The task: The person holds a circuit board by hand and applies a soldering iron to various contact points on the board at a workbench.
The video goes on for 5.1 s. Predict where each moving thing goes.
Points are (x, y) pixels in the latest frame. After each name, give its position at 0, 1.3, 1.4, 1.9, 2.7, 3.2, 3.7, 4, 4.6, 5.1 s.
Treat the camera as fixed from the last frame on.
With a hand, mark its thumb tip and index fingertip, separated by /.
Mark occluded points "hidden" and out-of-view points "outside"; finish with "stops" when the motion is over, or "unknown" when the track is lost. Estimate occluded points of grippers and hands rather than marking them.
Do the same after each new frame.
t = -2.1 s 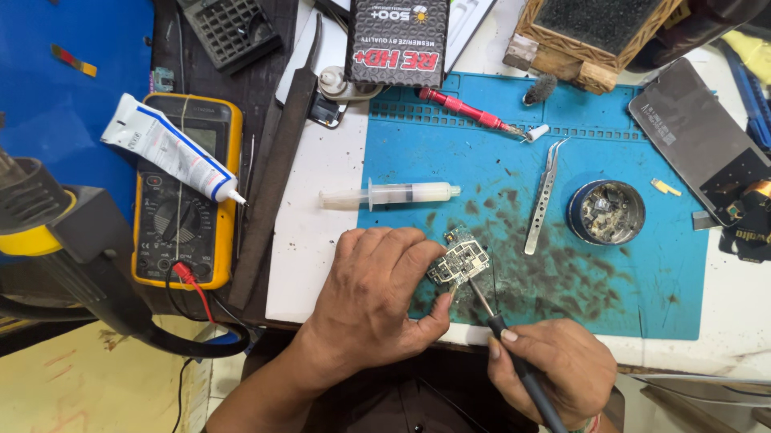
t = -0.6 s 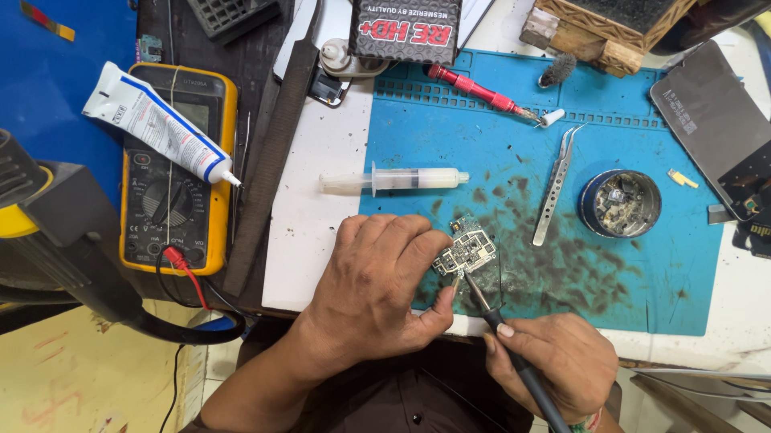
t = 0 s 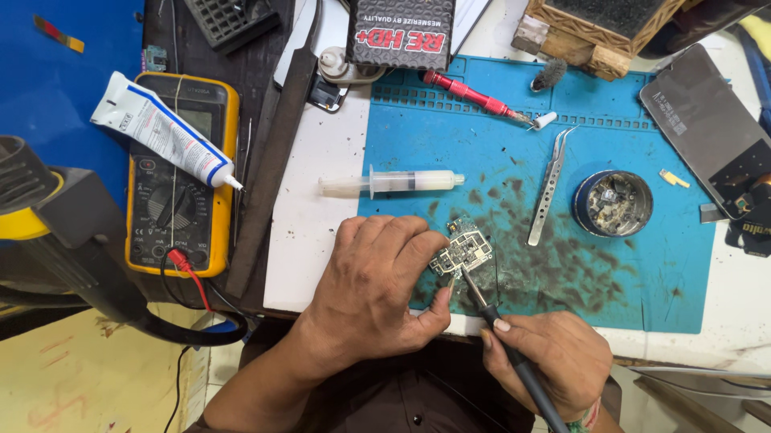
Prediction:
black-handled soldering iron: (510, 349) (526, 347) (525, 346) (516, 343) stops
left hand: (445, 293)/(439, 236) (447, 291)/(438, 247) (446, 293)/(438, 250) (445, 293)/(444, 267) stops
right hand: (485, 329)/(504, 323) (508, 329)/(522, 320) (506, 327)/(520, 319) (496, 324)/(511, 317) stops

